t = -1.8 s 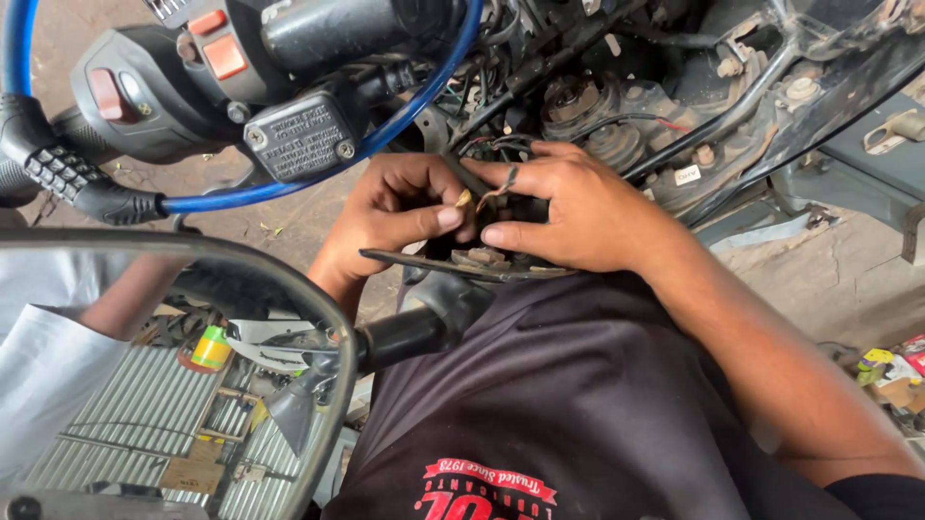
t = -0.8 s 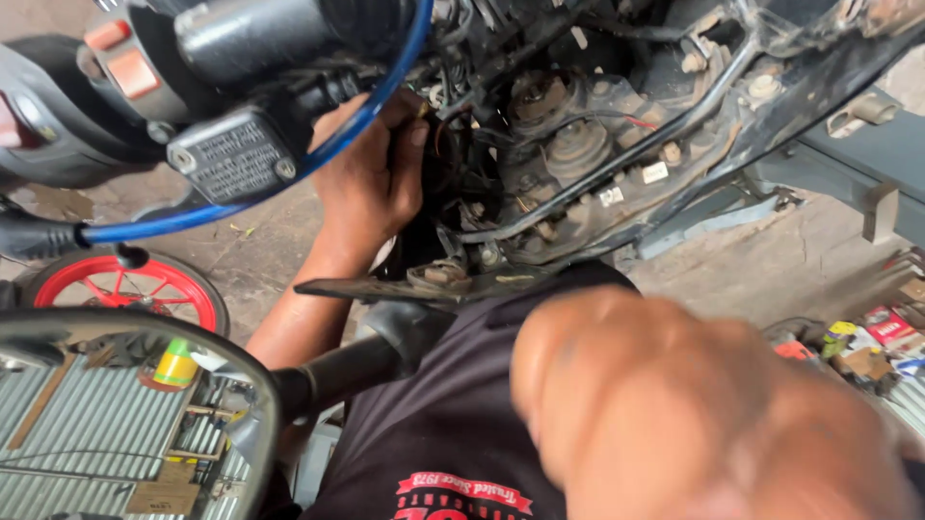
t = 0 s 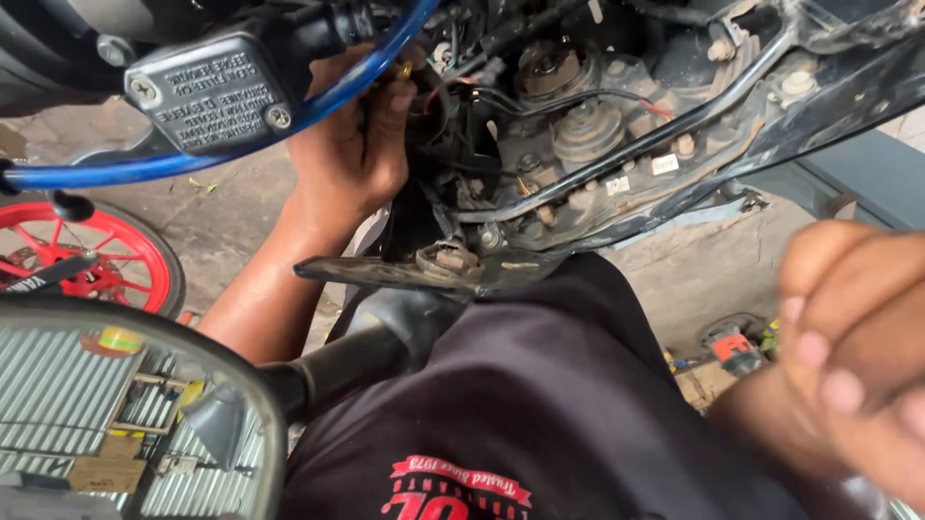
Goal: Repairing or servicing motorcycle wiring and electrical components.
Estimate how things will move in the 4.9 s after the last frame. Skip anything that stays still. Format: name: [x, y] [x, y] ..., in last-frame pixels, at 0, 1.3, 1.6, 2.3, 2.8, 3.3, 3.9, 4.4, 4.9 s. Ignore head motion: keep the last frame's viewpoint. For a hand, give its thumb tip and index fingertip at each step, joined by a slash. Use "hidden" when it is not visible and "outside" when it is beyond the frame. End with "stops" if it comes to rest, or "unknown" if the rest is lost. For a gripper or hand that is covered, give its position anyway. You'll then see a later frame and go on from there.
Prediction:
left hand: [401, 78]/[398, 58] [424, 356]/[410, 351] [762, 423]/[801, 417] [924, 251]/[901, 234] outside outside unknown
right hand: [844, 420]/[871, 414] [750, 336]/[758, 319] [758, 329]/[742, 306] [876, 274]/[869, 225] outside outside unknown

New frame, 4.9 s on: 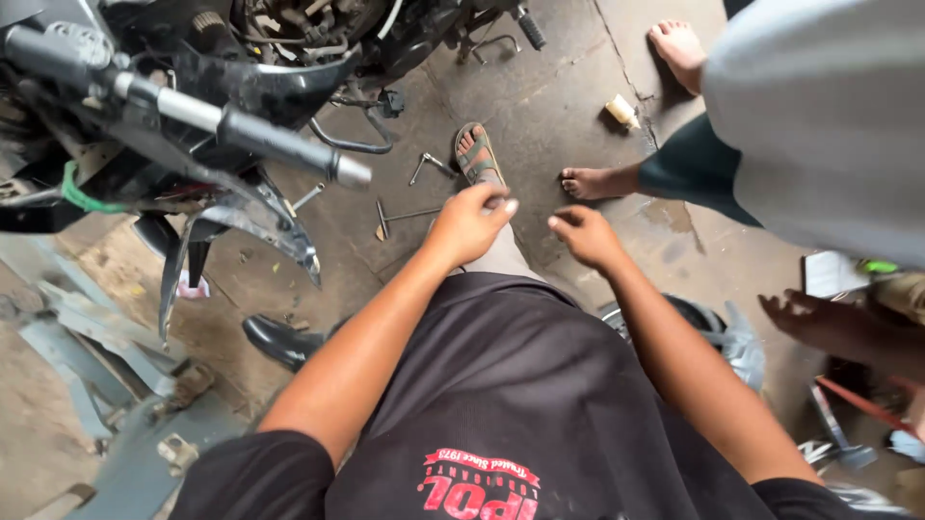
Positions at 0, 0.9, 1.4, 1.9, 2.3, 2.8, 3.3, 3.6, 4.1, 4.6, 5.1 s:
left hand: [512, 205]/[504, 188] [473, 12]/[479, 19] [469, 15]/[477, 20] [480, 20]/[484, 26] outside outside outside/[479, 1] outside outside outside outside

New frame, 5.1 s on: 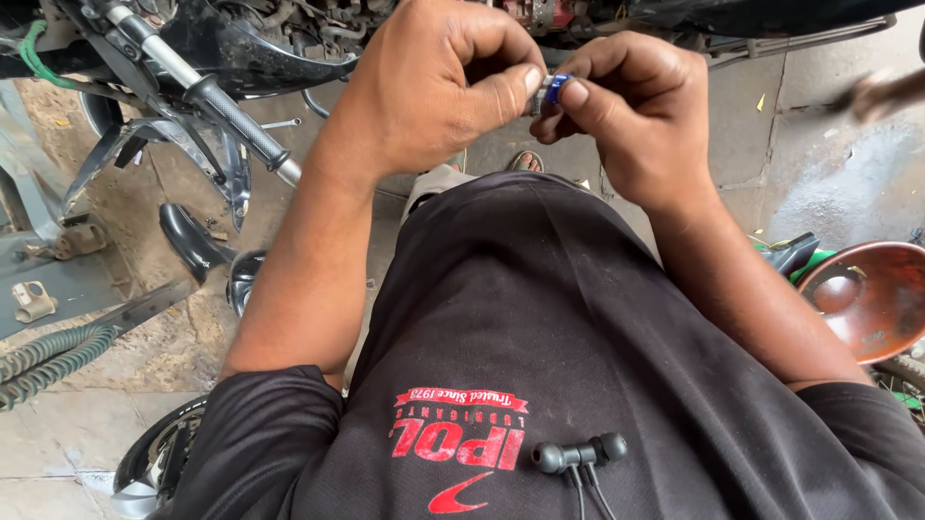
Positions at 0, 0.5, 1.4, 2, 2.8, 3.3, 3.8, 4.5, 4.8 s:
blue blade fuse: [551, 91] [560, 121] [567, 90] [573, 92] [583, 111] [551, 123] [468, 143] [515, 72] [506, 67]
left hand: [532, 79]/[533, 85] [546, 111]/[537, 116] [560, 83]/[555, 90] [570, 92]/[564, 102] [575, 114]/[573, 116] [537, 124]/[554, 117] [462, 135]/[467, 139] [480, 43]/[491, 46] [478, 53]/[486, 53]
right hand: [568, 83]/[560, 84] [567, 114]/[576, 124] [570, 90]/[569, 107] [575, 93]/[577, 100] [585, 116]/[582, 114] [560, 119]/[554, 102] [467, 147]/[469, 131] [519, 75]/[515, 69] [512, 73]/[508, 67]

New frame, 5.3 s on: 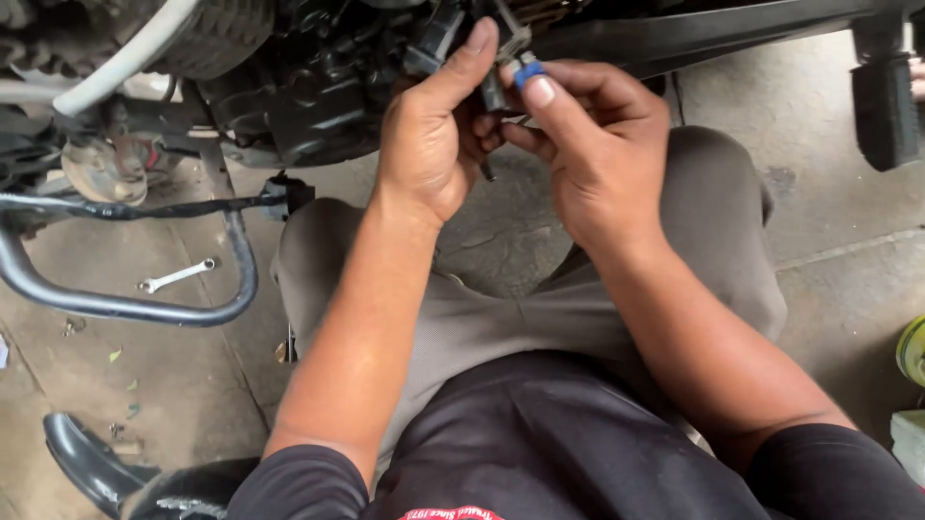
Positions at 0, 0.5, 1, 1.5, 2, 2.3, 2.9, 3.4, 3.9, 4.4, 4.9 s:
blue blade fuse: [526, 71] [520, 76] [504, 79] [497, 78] [498, 92] hidden hidden hidden hidden hidden hidden
black fuse holder with cap: [477, 61] [480, 66] [471, 71] [470, 79] [489, 101] [507, 89] [500, 91] [513, 73] [507, 63] [504, 57] [511, 60]
left hand: [478, 32]/[494, 67] [484, 48]/[485, 80] [474, 45]/[483, 82] [469, 56]/[480, 94] [459, 90]/[420, 64] [443, 89]/[427, 73] [438, 83]/[435, 98] [468, 25]/[490, 62] [441, 15]/[439, 42] [446, 4]/[444, 38] [435, 94]/[438, 63]
right hand: [541, 79]/[532, 67] [534, 84]/[524, 86] [512, 88]/[522, 60] [509, 85]/[523, 74] [472, 156]/[526, 87] [493, 110]/[515, 78] [508, 103]/[513, 81] [525, 78]/[523, 64] [521, 79]/[523, 66] [523, 75]/[524, 55] [509, 96]/[501, 66]

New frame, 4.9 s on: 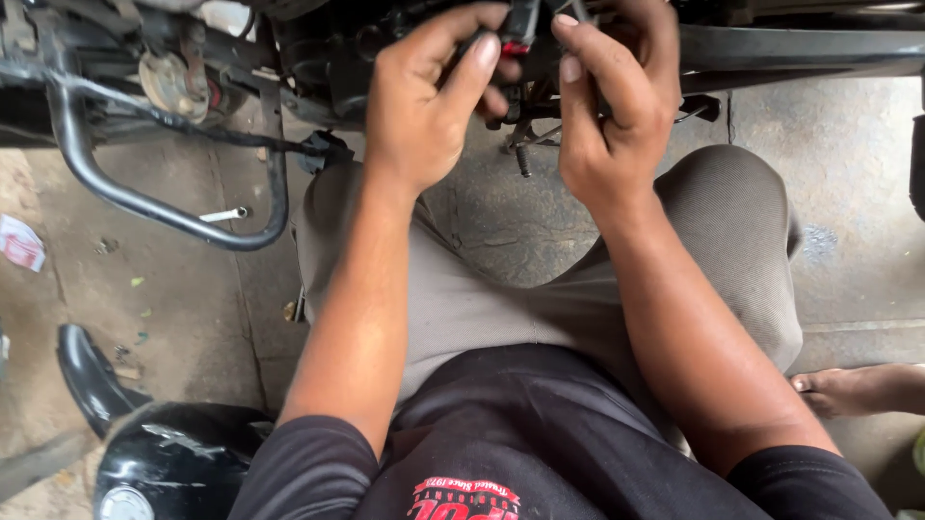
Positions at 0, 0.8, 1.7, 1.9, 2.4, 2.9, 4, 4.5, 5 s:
red blade fuse: [513, 49] hidden hidden hidden [547, 114] [557, 102] [557, 115] [571, 112] [567, 104]
black fuse holder: [519, 23] [533, 51] [532, 85] [528, 91] [521, 84] [514, 77] hidden hidden hidden
left hand: [496, 40]/[504, 13] [533, 22]/[526, 64] [542, 41]/[532, 75] [546, 44]/[532, 79] [534, 46]/[509, 89] [505, 39]/[513, 75] [541, 108]/[532, 90] [543, 103]/[538, 114] [541, 91]/[527, 102]
right hand: [565, 60]/[563, 22] [537, 67]/[531, 90] [555, 69]/[548, 94] [555, 69]/[551, 102] [571, 106]/[570, 120] [564, 115]/[562, 133] [559, 128]/[565, 132] [591, 120]/[573, 136] [583, 110]/[593, 129]

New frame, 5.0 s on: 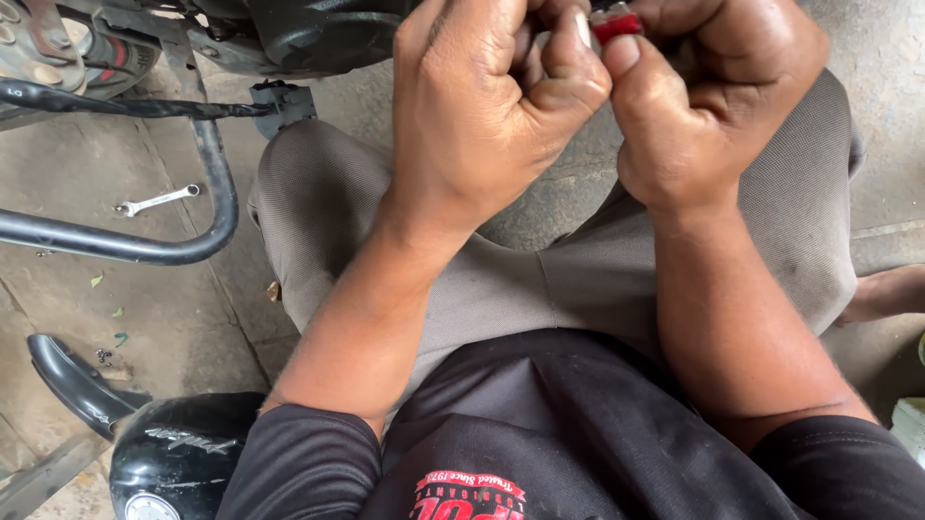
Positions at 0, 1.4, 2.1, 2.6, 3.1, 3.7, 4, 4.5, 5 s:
red blade fuse: [614, 23] [632, 38] outside outside outside outside outside hidden hidden
thin bare wire strand: hidden [621, 49] [605, 28] outside outside [608, 4] outside [595, 3] hidden
left hand: [583, 8]/[564, 28] [615, 41]/[602, 81] [587, 42]/[581, 68] [577, 9]/[559, 55] [583, 7]/[574, 41] [595, 21]/[577, 42] [593, 22]/[573, 43] [585, 21]/[564, 46] [578, 13]/[562, 40]
right hand: [630, 28]/[640, 54] [673, 11]/[662, 72] outside/[654, 7] outside/[662, 19] outside/[667, 7] outside/[667, 4] outside outside outside

